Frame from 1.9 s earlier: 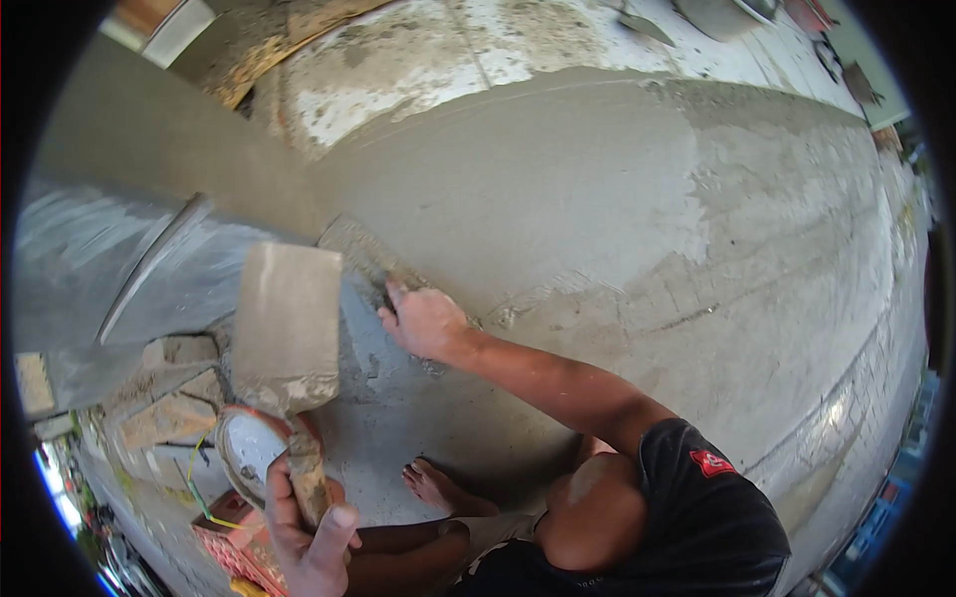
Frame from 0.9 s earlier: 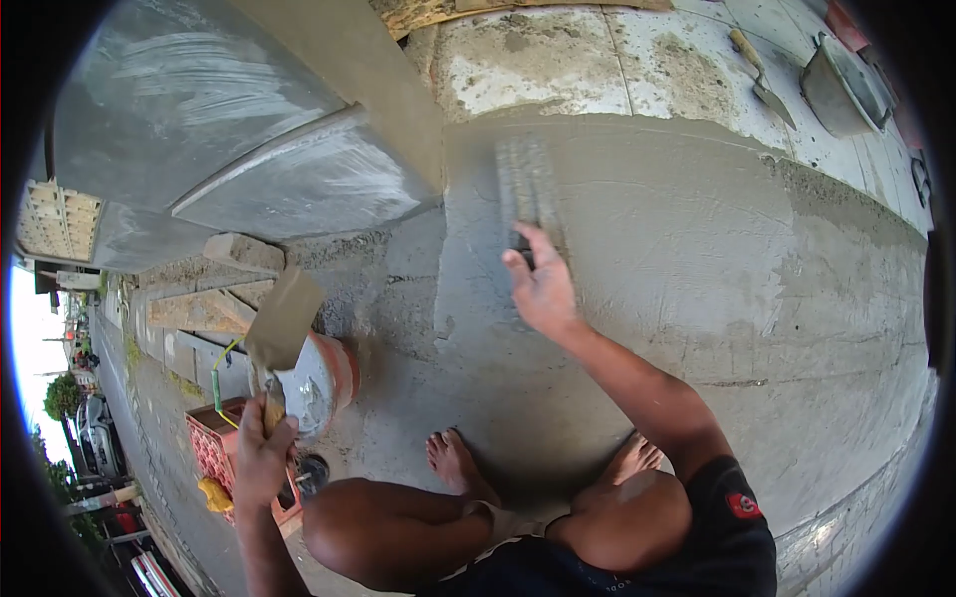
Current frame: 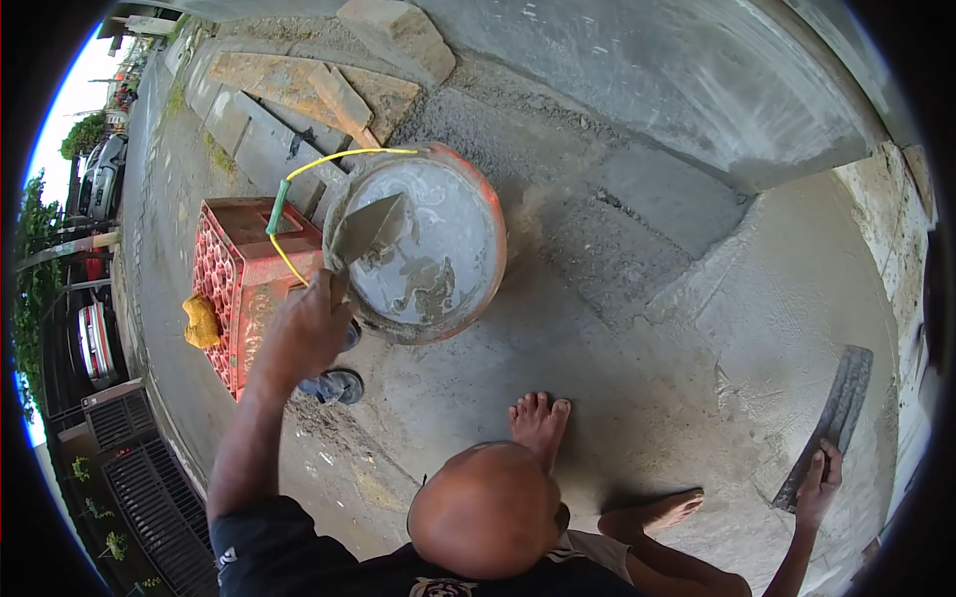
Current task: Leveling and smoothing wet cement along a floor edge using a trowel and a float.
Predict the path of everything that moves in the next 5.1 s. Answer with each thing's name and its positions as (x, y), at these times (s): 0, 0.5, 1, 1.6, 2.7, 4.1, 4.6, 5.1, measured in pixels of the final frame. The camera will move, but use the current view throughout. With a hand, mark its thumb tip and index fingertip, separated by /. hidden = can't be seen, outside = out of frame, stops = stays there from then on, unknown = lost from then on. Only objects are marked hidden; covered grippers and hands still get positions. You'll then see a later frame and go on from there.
square-bladed trowel with wooden handle: (358, 242) (329, 275) (395, 292) (399, 262) (594, 330) (828, 444) (848, 406) (874, 395)
long rectangular cement float: (828, 428) (812, 356) (793, 383) (758, 414) (765, 415) (848, 438) (840, 466) (827, 428)
left hand: (341, 308)/(328, 287) (310, 305)/(295, 318) (392, 275)/(399, 296) (408, 283)/(424, 300) (556, 408)/(550, 413) (793, 508)/(783, 497) (817, 457)/(809, 445) (847, 430)/(838, 430)
right hand: (824, 454)/(825, 444) (801, 405)/(801, 392) (786, 427)/(787, 415) (750, 453)/(749, 438) (730, 460)/(731, 443) (845, 449)/(849, 440) (843, 468)/(841, 469) (819, 442)/(821, 438)

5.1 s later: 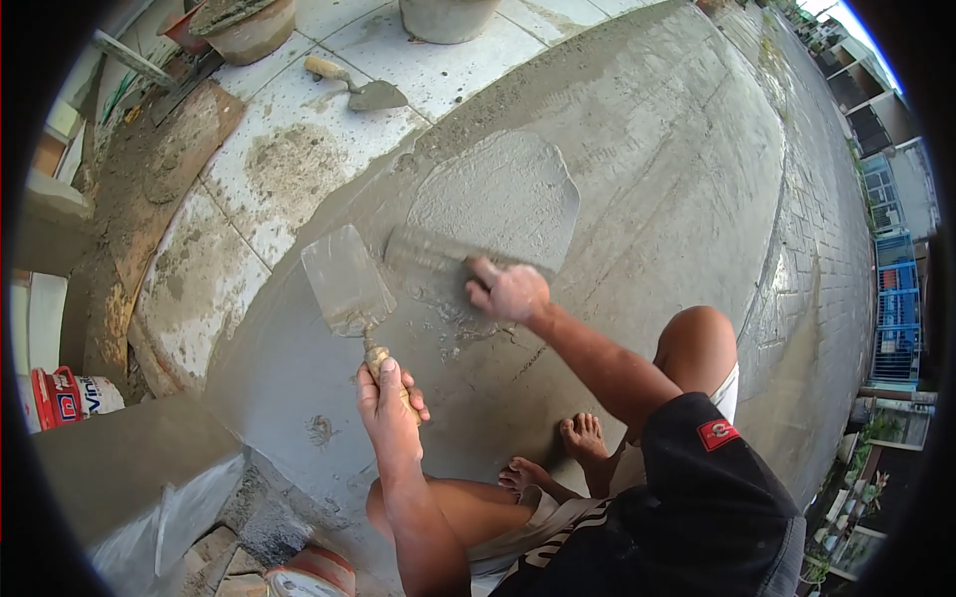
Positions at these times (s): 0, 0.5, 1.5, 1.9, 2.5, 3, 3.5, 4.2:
square-bladed trowel with wooden handle: (356, 301) (337, 274) (367, 257) (368, 258) (352, 263) (312, 276) (311, 280) (299, 287)
long rectangular cement float: (466, 264) (456, 284) (490, 173) (505, 131) (419, 228) (484, 208) (547, 172) (457, 264)
left hand: (386, 360)/(392, 366) (374, 326)/(381, 331) (398, 313)/(399, 312) (401, 313)/(402, 317) (386, 314)/(391, 320) (354, 321)/(361, 327) (349, 325)/(356, 330) (334, 331)/(342, 334)
right hand: (478, 281)/(484, 263) (475, 299)/(480, 272) (500, 164)/(499, 171) (509, 131)/(516, 130) (431, 223)/(439, 215) (489, 209)/(496, 201) (544, 171)/(552, 166) (466, 287)/(471, 263)

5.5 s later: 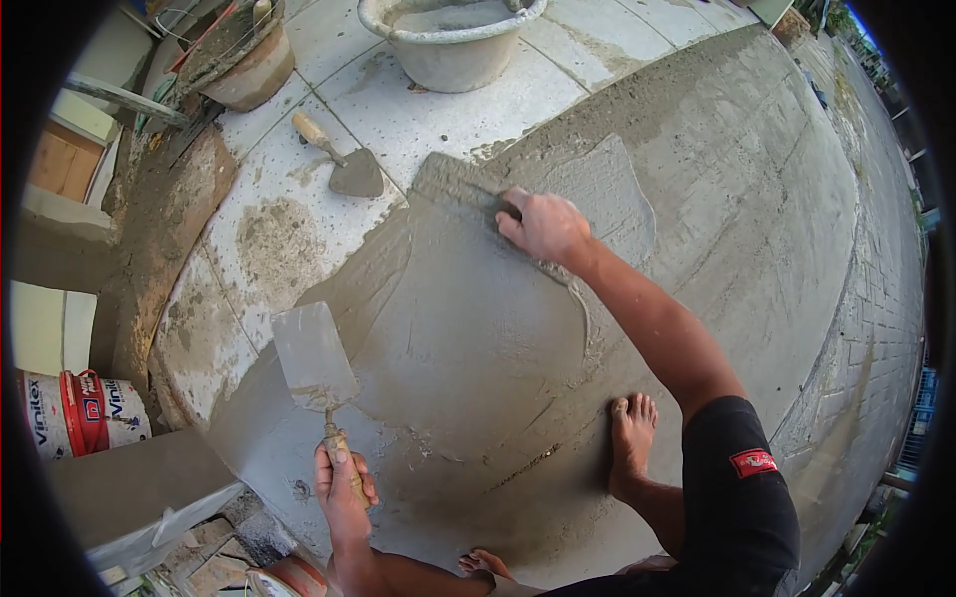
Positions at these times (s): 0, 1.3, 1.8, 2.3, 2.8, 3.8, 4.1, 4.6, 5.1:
square-bladed trowel with wooden handle: (318, 379) (334, 380) (345, 387) (252, 430) (246, 455) (290, 409) (301, 398) (323, 391) (334, 396)
long rectangular cement float: (490, 209) (531, 275) (656, 176) (461, 321) (448, 441) (592, 189) (537, 262) (567, 186) (644, 158)
left hand: (336, 449)/(342, 441) (366, 446)/(368, 442) (379, 454)/(377, 448) (309, 491)/(309, 479) (287, 500)/(298, 499) (318, 468)/(324, 460) (332, 459)/(336, 451) (356, 457)/(356, 447) (368, 467)/(366, 454)
right hand: (505, 222)/(515, 210) (545, 307)/(538, 277) (659, 173)/(664, 171) (496, 333)/(490, 303) (481, 467)/(462, 455) (587, 190)/(589, 189) (573, 298)/(569, 282) (590, 193)/(586, 190) (650, 153)/(647, 156)

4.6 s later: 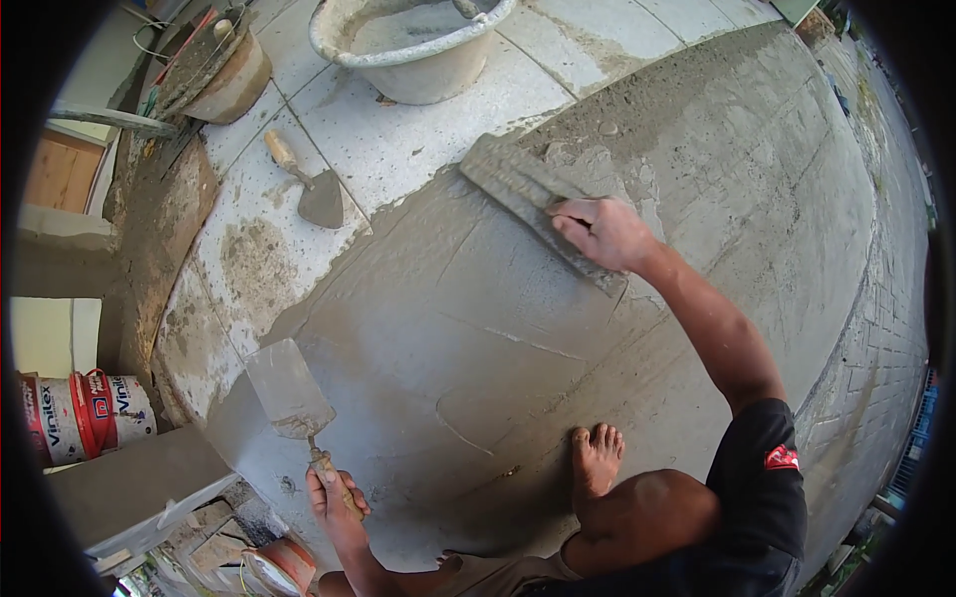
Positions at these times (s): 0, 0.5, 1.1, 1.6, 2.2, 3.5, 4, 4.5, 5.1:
square-bladed trowel with wooden handle: (297, 409) (306, 415) (229, 477) (218, 497) (220, 498) (219, 525) (217, 518) stops
long rectangular cement float: (541, 209) (635, 174) (393, 391) (301, 467) (427, 337) (260, 444) (250, 446) (311, 420) (277, 433)
left hand: (325, 470)/(327, 458) (334, 480)/(335, 466) (274, 523)/(278, 513) (250, 516)/(260, 513) (246, 518)/(259, 515) (255, 549)/(248, 543) (256, 544)/(249, 536) stops
right hand: (565, 218)/(563, 213) (642, 170)/(640, 171) (415, 397)/(406, 380) (315, 489)/(314, 477) (417, 350)/(441, 318) (255, 462)/(258, 457) (253, 464)/(257, 461) (308, 422)/(307, 419) (271, 439)/(275, 439)

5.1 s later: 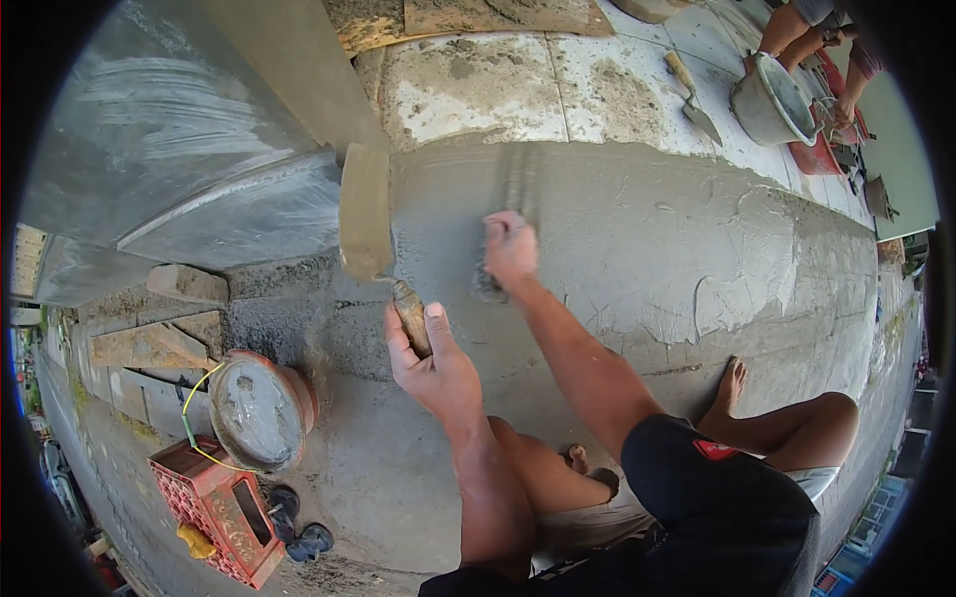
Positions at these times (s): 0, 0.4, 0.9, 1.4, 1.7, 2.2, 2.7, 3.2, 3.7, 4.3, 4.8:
square-bladed trowel with wooden handle: (370, 242) (384, 233) (458, 213) (490, 181) (504, 184) (550, 184) (555, 178) (571, 185) (653, 264) (703, 308) (712, 316)
long rectangular cement float: (508, 221) (425, 227) (665, 221) (632, 252) (543, 266) (726, 247) (586, 246) (720, 237) (748, 232) (734, 249) (733, 257)
left hand: (430, 307)/(395, 297) (447, 306)/(408, 295) (495, 289)/(455, 278) (527, 256)/(498, 246) (537, 252)/(508, 243) (569, 254)/(546, 246) (572, 248)/(548, 241) (588, 267)/(560, 258) (691, 371)/(648, 359) (739, 396)/(697, 393) (745, 404)/(706, 400)
right hand: (493, 222)/(487, 227) (401, 251)/(401, 255) (661, 225)/(655, 223) (636, 279)/(636, 266) (535, 297)/(537, 285) (732, 242)/(734, 246) (585, 274)/(595, 254) (728, 237)/(730, 231) (744, 235)/(748, 228) (722, 270)/(727, 246) (720, 281)/(721, 276)

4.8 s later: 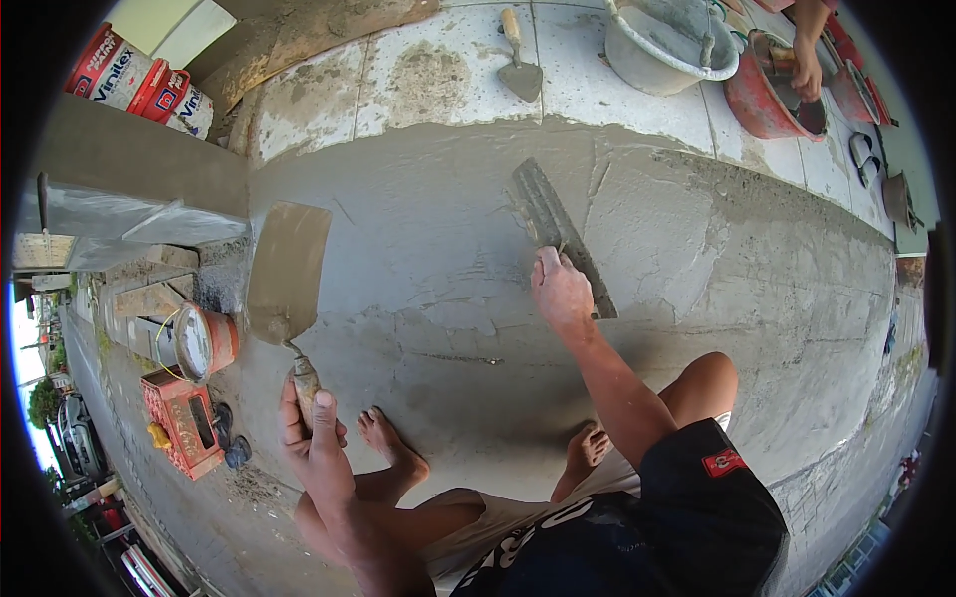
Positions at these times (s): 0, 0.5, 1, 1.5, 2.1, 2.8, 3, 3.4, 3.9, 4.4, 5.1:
square-bladed trowel with wooden handle: (287, 301) (283, 311) (285, 312) (299, 307) (308, 309) (309, 325) (305, 333) (304, 336) (315, 325) (294, 332) (324, 256)
long rectangular cement float: (563, 239) (564, 242) (561, 243) (520, 243) (556, 231) (569, 256) stops
left hand: (322, 394)/(299, 373) (319, 405)/(294, 381) (320, 406)/(296, 383) (330, 401)/(305, 379) (334, 404)/(310, 383) (333, 422)/(306, 395) (334, 431)/(309, 405) (331, 434)/(306, 410) (343, 422)/(320, 398) (346, 408)/(307, 379) (342, 365)/(326, 337)
right hand: (537, 267)/(545, 260) (539, 271)/(547, 266) (539, 273)/(546, 269) (503, 262)/(503, 262) (536, 251)/(536, 249) (514, 211)/(526, 207) (506, 199)/(519, 195) (516, 193)/(523, 188) (541, 311)/(541, 311) (374, 331)/(369, 322) (559, 270)/(559, 278)

